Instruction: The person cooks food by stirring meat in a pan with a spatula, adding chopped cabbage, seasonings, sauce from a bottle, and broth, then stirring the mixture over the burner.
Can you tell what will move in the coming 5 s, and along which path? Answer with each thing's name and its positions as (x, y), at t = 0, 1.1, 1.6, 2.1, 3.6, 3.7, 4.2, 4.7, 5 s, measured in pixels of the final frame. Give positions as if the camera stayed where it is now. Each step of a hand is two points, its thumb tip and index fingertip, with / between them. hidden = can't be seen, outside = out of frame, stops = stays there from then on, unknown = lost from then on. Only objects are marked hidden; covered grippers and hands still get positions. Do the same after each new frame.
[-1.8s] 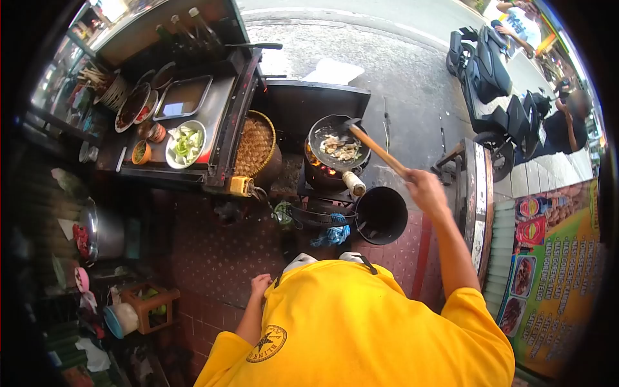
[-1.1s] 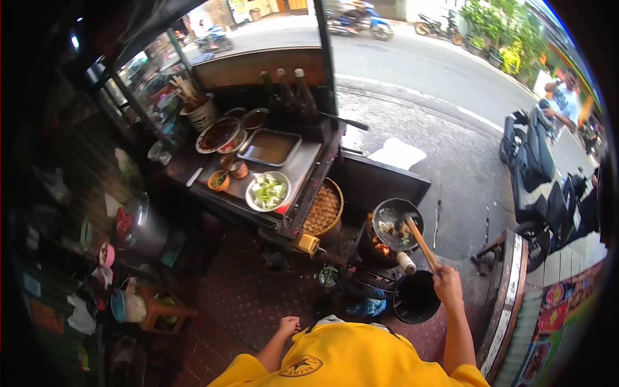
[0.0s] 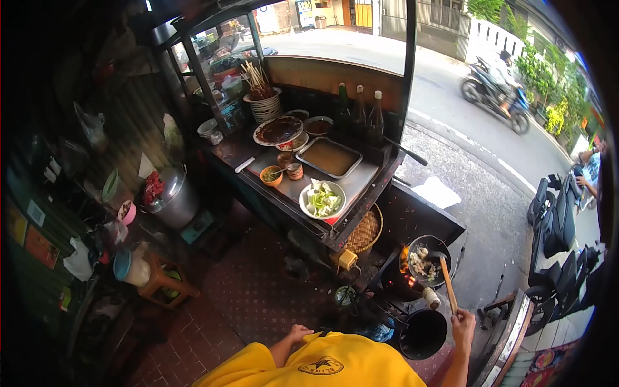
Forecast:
left hand: (314, 331)/(309, 332) (308, 334)/(304, 333) (316, 341)/(314, 341) (313, 344)/(312, 344) (310, 340)/(310, 340) (311, 338)/(311, 338) (307, 342)/(306, 342) (306, 333)/(306, 333) (309, 331)/(309, 332)

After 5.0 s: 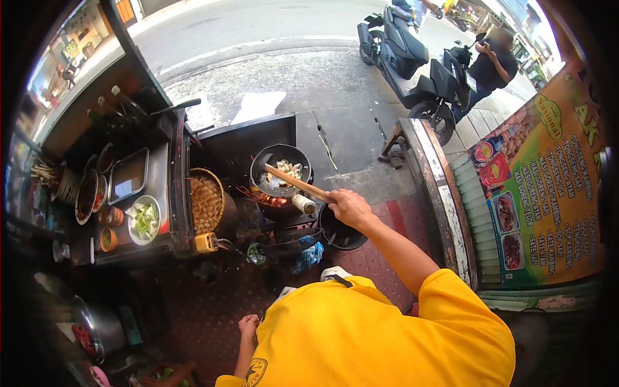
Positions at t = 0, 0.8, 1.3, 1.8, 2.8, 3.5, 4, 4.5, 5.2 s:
wooden-handled metal spatula: (293, 181) (302, 180) (305, 173) (282, 180) (279, 178) (310, 178) (321, 169) (308, 176) (315, 175)
left hand: (256, 316)/(256, 315) (270, 323)/(269, 323) (270, 319)/(269, 319) (258, 320)/(259, 321) (251, 317)/(252, 317) (285, 380)/(276, 381) outside outside (344, 314)/(328, 323)
right hand: (333, 205)/(332, 196) (340, 203)/(337, 193) (345, 195)/(343, 185) (326, 203)/(324, 192) (321, 197)/(319, 185) (352, 196)/(348, 185) (357, 182)/(352, 175) (349, 192)/(345, 183) (357, 192)/(353, 184)

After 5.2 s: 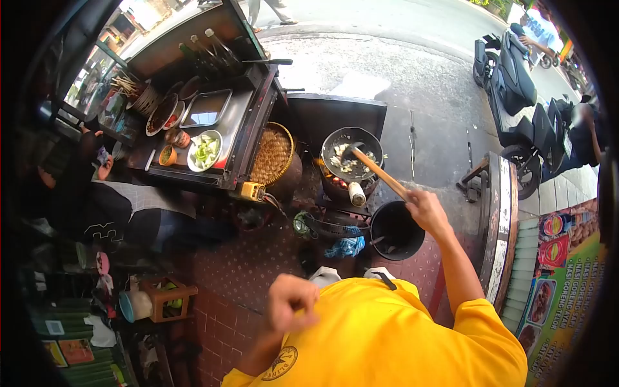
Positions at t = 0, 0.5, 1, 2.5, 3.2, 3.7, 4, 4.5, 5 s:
wooden-handled metal spatula: (377, 170) (376, 165) (362, 165) (375, 168) (372, 160) (357, 171) (352, 162) (368, 171) (364, 165)
left hand: (319, 313)/(303, 313) (289, 302)/(288, 306) (292, 289)/(292, 291) (273, 283)/(274, 283) (273, 274)/(274, 276) (273, 278)/(274, 279) (273, 278)/(274, 280) (272, 279)/(273, 280) (271, 274)/(272, 276)
right hand: (411, 205)/(411, 195) (407, 194)/(407, 185) (399, 199)/(398, 186) (403, 209)/(408, 198) (402, 198)/(406, 187) (388, 208)/(391, 196) (382, 197)/(384, 184) (401, 206)/(403, 195) (392, 198)/(396, 187)

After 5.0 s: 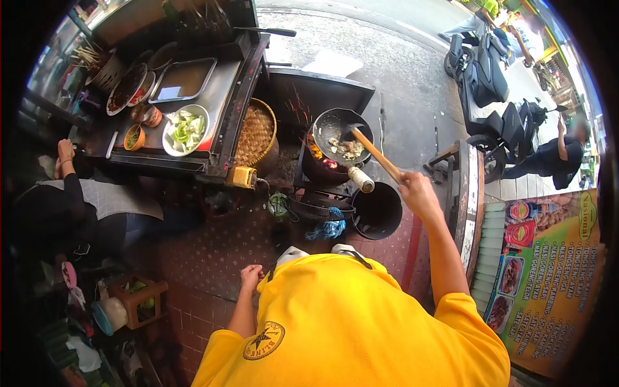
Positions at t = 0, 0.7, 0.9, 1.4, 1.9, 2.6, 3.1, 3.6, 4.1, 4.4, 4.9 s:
wooden-handled metal spatula: (374, 152) (364, 144) (372, 154) (361, 151) (388, 147) (375, 147) (366, 148) (382, 159) (384, 156) (408, 154) (391, 150)
left hand: (261, 266)/(262, 267) (264, 267)/(265, 268) (263, 263)/(264, 264) (262, 274)/(263, 275) (263, 270)/(263, 272) (263, 268)/(264, 269) (262, 273)/(263, 273) (264, 279)/(264, 280) (261, 267)/(262, 269) (271, 279)/(271, 280) (282, 285)/(283, 287)
right hand: (402, 186)/(405, 175) (394, 184)/(396, 172) (399, 188)/(401, 178) (395, 190)/(396, 179) (420, 186)/(421, 174) (404, 183)/(405, 173) (394, 185)/(396, 175) (411, 195)/(412, 185) (410, 189)/(412, 180) (441, 183)/(441, 172) (418, 179)/(416, 169)

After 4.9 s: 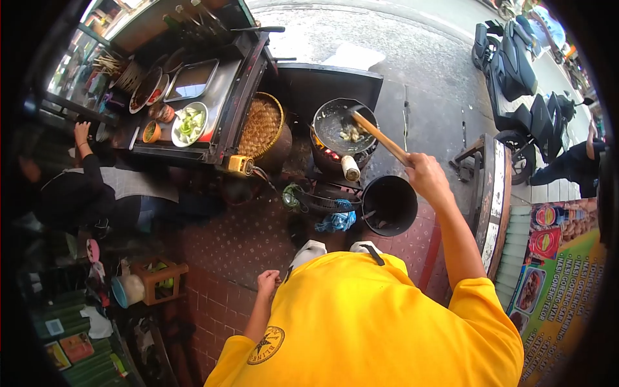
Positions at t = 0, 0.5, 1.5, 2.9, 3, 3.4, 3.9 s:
wooden-handled metal spatula: (378, 135) (371, 146) (364, 135) (372, 147) (361, 142) (371, 138) (368, 143)
left hand: (278, 272)/(279, 274) (279, 275)/(279, 277) (272, 269)/(274, 271) (278, 275)/(279, 277) (278, 273)/(279, 275) (282, 275)/(283, 277) (287, 281)/(288, 282)
right hand: (409, 167)/(408, 156) (403, 181)/(404, 169) (395, 173)/(398, 163) (407, 186)/(408, 176) (397, 181)/(398, 169) (408, 172)/(408, 161) (405, 176)/(405, 164)

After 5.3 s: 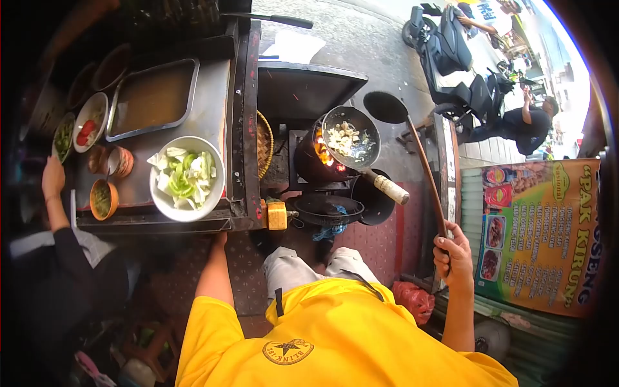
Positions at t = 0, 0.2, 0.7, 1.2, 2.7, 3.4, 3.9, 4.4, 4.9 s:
long dark wooden-handled ladle: (422, 160) (383, 164) (324, 167) (258, 168) (269, 156) (323, 164) (396, 166) (309, 186) (297, 218)
round woven bamboo lid: (263, 144) (265, 144) (247, 215) (234, 295) (242, 296) (206, 254) (219, 232) (238, 202) (266, 164)
left hand: (224, 213)/(228, 216) (218, 196)/(222, 201) (204, 210)/(210, 214) (246, 321)/(252, 327) (262, 322)/(269, 326) (217, 278)/(228, 282) (225, 214)/(228, 211) (236, 253)/(226, 247) (183, 212)/(186, 200)
right hand: (442, 239)/(443, 223) (413, 241)/(407, 235) (367, 220)/(362, 212) (296, 180)/(298, 181) (293, 165)/(295, 163) (374, 180)/(366, 179) (427, 214)/(427, 200) (347, 226)/(343, 215) (317, 216)/(311, 201)

